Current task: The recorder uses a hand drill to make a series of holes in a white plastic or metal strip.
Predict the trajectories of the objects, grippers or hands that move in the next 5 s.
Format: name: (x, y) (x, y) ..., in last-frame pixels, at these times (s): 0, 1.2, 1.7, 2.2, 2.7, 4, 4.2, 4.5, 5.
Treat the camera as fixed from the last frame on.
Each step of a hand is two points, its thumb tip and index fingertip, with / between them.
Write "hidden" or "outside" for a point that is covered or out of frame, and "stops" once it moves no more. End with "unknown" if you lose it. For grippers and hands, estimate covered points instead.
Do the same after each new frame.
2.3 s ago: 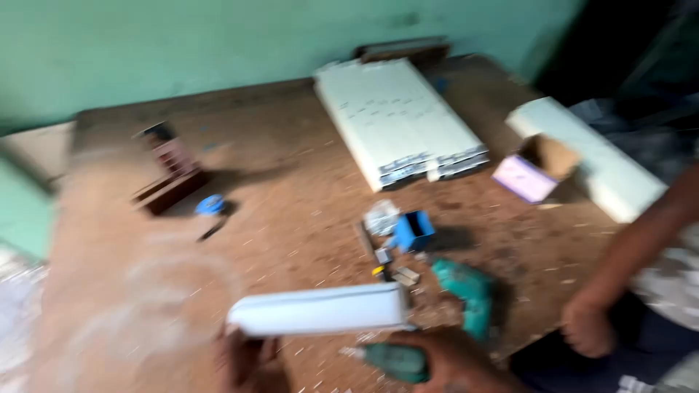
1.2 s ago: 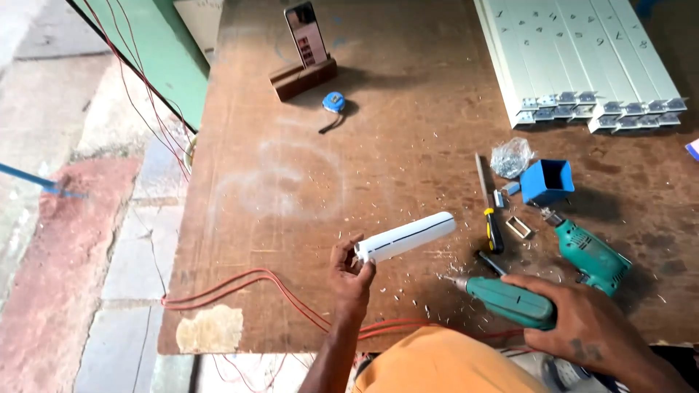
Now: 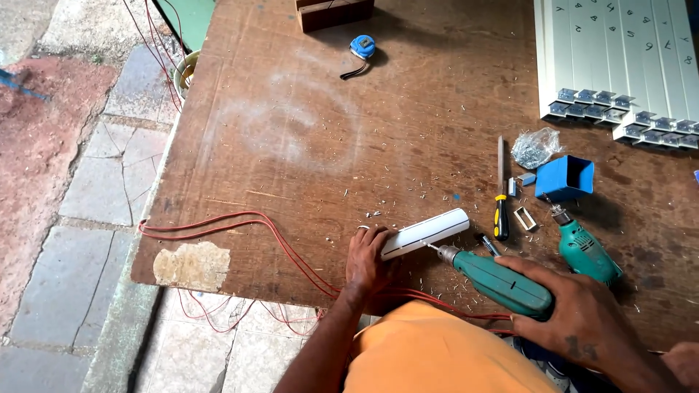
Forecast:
white strip with black marked line: (418, 236) (415, 230) (412, 231) (407, 233) (406, 230) (405, 243) stops
green corded electric drill: (500, 283) (469, 249) (464, 235) (444, 209) (432, 217) (509, 252) (505, 250) (490, 249) (482, 247)
right hand: (513, 323)/(504, 258) (501, 288)/(467, 226) (499, 266)/(455, 216) (474, 239)/(437, 196) (459, 249)/(422, 208) (544, 290)/(505, 229) (540, 287)/(503, 231) (523, 284)/(489, 226) (513, 280)/(474, 223)

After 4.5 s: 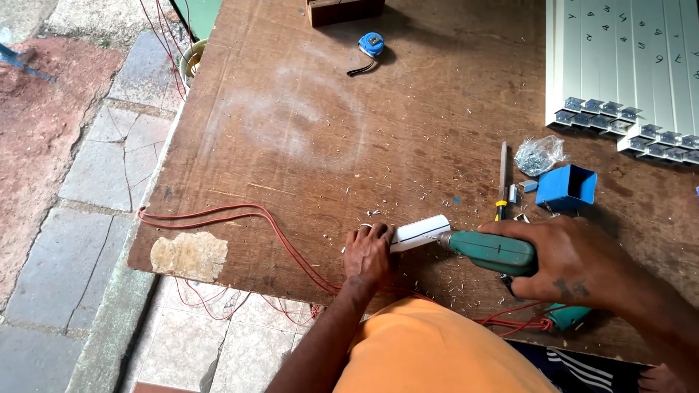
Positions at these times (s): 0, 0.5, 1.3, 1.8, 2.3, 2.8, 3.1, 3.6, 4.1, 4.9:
white strip with black marked line: (403, 237) (402, 238) (401, 238) (400, 238) (402, 240) (402, 237) (397, 240) (405, 227) (401, 249) (391, 246)
green corded electric drill: (493, 252) (485, 250) (483, 248) (468, 240) (466, 240) (507, 238) (613, 252) (632, 272) (570, 292) (519, 277)
left hand: (399, 257)/(392, 227) (399, 257)/(391, 228) (398, 258)/(391, 227) (399, 257)/(391, 228) (400, 256)/(393, 227) (397, 255)/(391, 228) (386, 256)/(386, 223) (392, 246)/(397, 214) (395, 266)/(399, 235) (403, 259)/(404, 235)
right hand: (524, 289)/(493, 229) (514, 285)/(478, 225) (515, 284)/(478, 225) (500, 279)/(465, 222) (497, 274)/(455, 218) (538, 275)/(496, 213) (648, 290)/(610, 240) (662, 323)/(620, 247) (573, 333)/(569, 270) (533, 318)/(518, 254)

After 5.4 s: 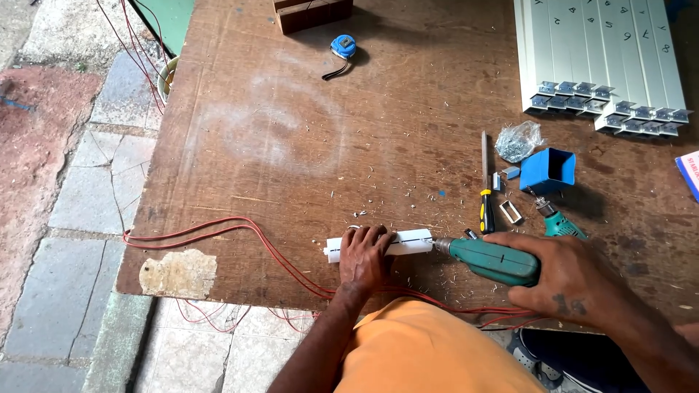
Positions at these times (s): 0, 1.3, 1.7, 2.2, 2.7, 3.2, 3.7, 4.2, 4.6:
white strip with black marked line: (379, 246) (378, 245) (378, 244) (379, 245) (378, 246) (383, 243) (382, 248) (391, 248) (403, 236)
green corded electric drill: (494, 261) (482, 248) (481, 246) (475, 246) (466, 244) (456, 245) (557, 224) (647, 260) (618, 270)
left hand: (393, 259)/(392, 234) (393, 259)/(393, 234) (393, 260)/(393, 234) (393, 260)/(393, 234) (393, 259)/(393, 234) (396, 259)/(399, 238) (396, 265)/(398, 235) (352, 265)/(349, 231) (371, 262)/(359, 229)
right hand: (511, 298)/(490, 242) (505, 282)/(482, 228) (506, 281)/(481, 228) (501, 282)/(476, 229) (491, 278)/(455, 220) (487, 281)/(447, 230) (583, 275)/(551, 199) (662, 307)/(627, 263) (614, 330)/(584, 260)

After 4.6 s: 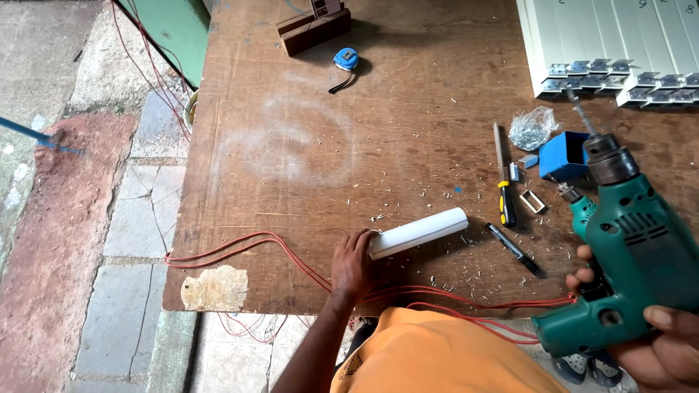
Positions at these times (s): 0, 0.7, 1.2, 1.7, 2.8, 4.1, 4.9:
green corded electric drill: (637, 248) (462, 288) (452, 288) (441, 290) (457, 288) (456, 285) (447, 279)
right hand: (636, 309)/(602, 241) (466, 322)/(462, 261) (457, 323)/(446, 259) (455, 325)/(442, 262) (463, 324)/(457, 263) (465, 322)/(454, 261) (461, 317)/(447, 254)

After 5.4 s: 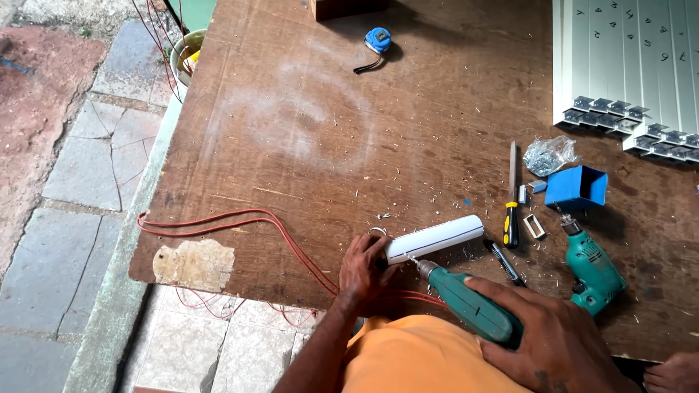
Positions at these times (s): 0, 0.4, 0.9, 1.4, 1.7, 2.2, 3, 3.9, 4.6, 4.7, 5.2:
green corded electric drill: (474, 306) (472, 305) (464, 301) (460, 288) (454, 290) (478, 294) (493, 295) (486, 291) (469, 284) (453, 293) (549, 297)
right hand: (484, 348)/(472, 278) (482, 346)/(472, 278) (479, 344)/(464, 272) (475, 325)/(455, 261) (476, 325)/(450, 259) (491, 334)/(477, 263) (507, 337)/(493, 264) (505, 333)/(487, 261) (485, 321)/(461, 258) (477, 327)/(456, 262) (564, 343)/(547, 266)

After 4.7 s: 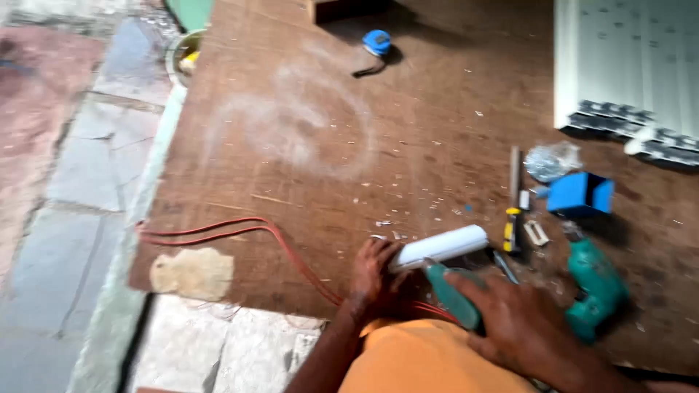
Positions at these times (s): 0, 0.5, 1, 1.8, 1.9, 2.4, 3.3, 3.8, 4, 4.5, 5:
white strip with black marked line: (438, 249) (429, 251) (425, 247) stops
green corded electric drill: (454, 297) (552, 303) (511, 310) (499, 301) (499, 301) (492, 286) (535, 300) (519, 294) (518, 293) (520, 288) (515, 273)
left hand: (408, 266)/(400, 238) (404, 277)/(396, 241) (412, 267)/(407, 237) (412, 266)/(406, 236) (411, 266)/(406, 236) (410, 267)/(405, 237) (425, 269)/(421, 235) (425, 267)/(421, 237) stops
right hand: (478, 332)/(458, 265) (567, 351)/(551, 271) (529, 356)/(514, 277) (510, 346)/(498, 272) (512, 345)/(498, 272) (510, 336)/(486, 261) (554, 345)/(535, 268) (537, 341)/(522, 267) (533, 340)/(520, 266) (536, 339)/(523, 262) (547, 324)/(516, 252)

